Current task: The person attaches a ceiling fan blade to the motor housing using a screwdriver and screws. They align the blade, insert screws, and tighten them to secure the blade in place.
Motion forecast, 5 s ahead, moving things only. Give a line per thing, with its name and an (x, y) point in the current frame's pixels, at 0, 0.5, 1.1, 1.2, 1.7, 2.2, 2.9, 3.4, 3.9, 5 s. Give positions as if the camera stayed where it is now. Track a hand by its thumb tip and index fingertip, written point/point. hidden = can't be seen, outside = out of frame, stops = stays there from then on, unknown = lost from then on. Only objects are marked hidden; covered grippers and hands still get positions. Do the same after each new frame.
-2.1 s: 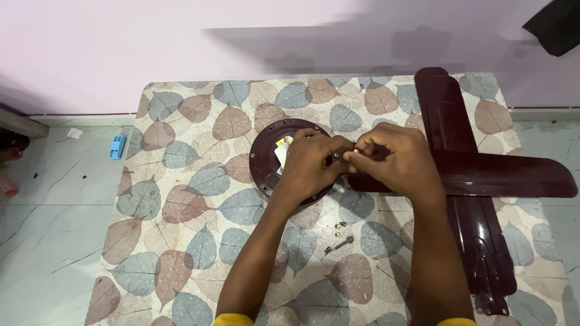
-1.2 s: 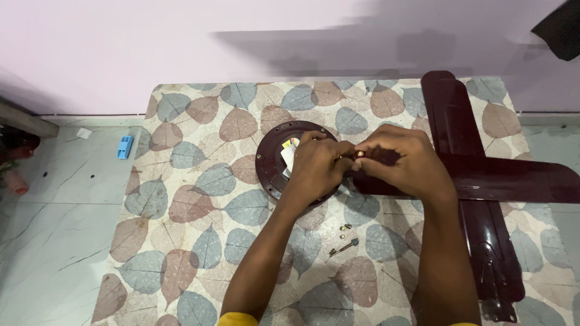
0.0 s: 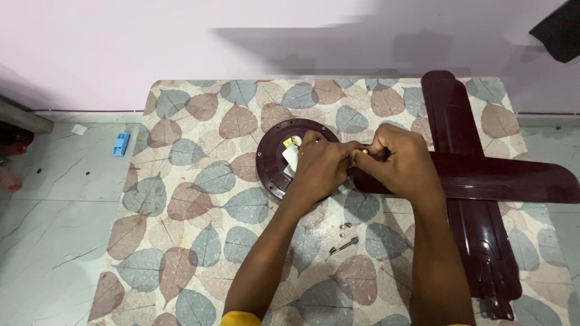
left hand: (346, 158)/(362, 148) (345, 156)/(359, 150) (354, 155)/(360, 144) (353, 155)/(359, 145) (347, 156)/(361, 145) (351, 154)/(359, 150) (355, 158)/(359, 151) (353, 153)/(355, 154) (343, 160)/(361, 149) (354, 162)/(355, 159)
right hand: (357, 154)/(380, 160) (354, 150)/(372, 154) (362, 156)/(372, 157) (362, 155)/(376, 159) (361, 147)/(379, 161) (360, 151)/(379, 160) (363, 157)/(363, 131) (354, 151)/(369, 147) (351, 152)/(374, 158) (356, 162)/(361, 147)

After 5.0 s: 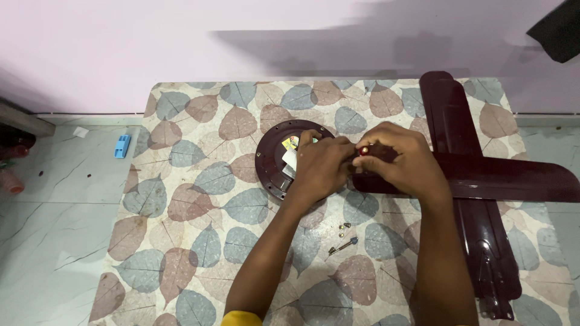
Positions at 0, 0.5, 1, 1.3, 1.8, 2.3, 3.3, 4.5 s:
maroon fan blade: (474, 177) (474, 177) (474, 177) (474, 177) (474, 177) (474, 177) (468, 168) (412, 107)
left hand: (352, 163)/(353, 160) (349, 160)/(355, 154) (342, 160)/(356, 153) (341, 160)/(357, 152) (342, 157)/(354, 150) (342, 159)/(355, 147) (303, 128)/(300, 128) (291, 141)/(290, 142)
right hand: (354, 163)/(359, 148) (351, 162)/(365, 157) (353, 154)/(372, 156) (353, 155)/(376, 160) (350, 153)/(374, 161) (352, 151)/(374, 160) (354, 152)/(346, 147) (306, 181)/(322, 150)

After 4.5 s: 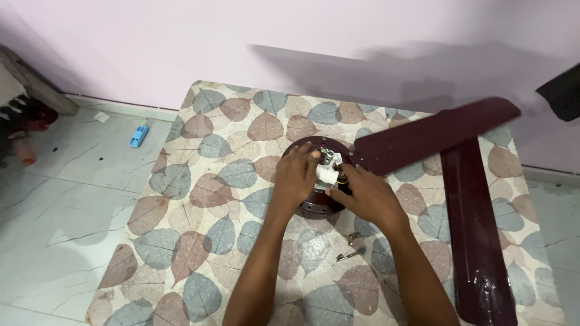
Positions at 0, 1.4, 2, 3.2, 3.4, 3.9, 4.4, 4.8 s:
round maroon fan motor housing: (320, 177) (325, 178) (323, 193) (325, 201) (326, 197) (324, 193) (311, 174) (314, 175)
maroon fan blade: (433, 135) (389, 95) (368, 99) (258, 112) (241, 121) (243, 118) (238, 101) (250, 98)
left hand: (318, 153)/(315, 155) (324, 173)/(313, 162) (328, 196)/(311, 180) (349, 256)/(320, 207) (349, 249)/(326, 202) (340, 240)/(324, 196) (322, 217)/(310, 175) (320, 220)/(311, 173)
right hand: (327, 192)/(343, 165) (327, 188)/(343, 177) (334, 205)/(347, 191) (347, 198)/(336, 174) (347, 191)/(338, 173) (343, 186)/(334, 164) (329, 169)/(329, 145) (340, 171)/(331, 148)

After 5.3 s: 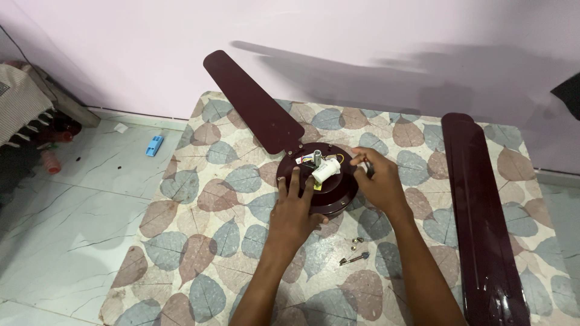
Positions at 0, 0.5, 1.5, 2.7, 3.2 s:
maroon fan blade: (254, 103) (260, 100) (273, 95) (283, 94) (291, 95)
screwdriver: (368, 168) (370, 172) (367, 173) (376, 171) (369, 224)
left hand: (325, 224)/(311, 177) (322, 222)/(312, 178) (310, 222)/(307, 177) (320, 214)/(311, 177) (356, 192)/(361, 180)
right hand: (360, 169)/(355, 150) (352, 175)/(356, 161) (347, 181)/(354, 165) (367, 173)/(365, 166) (364, 197)/(369, 206)

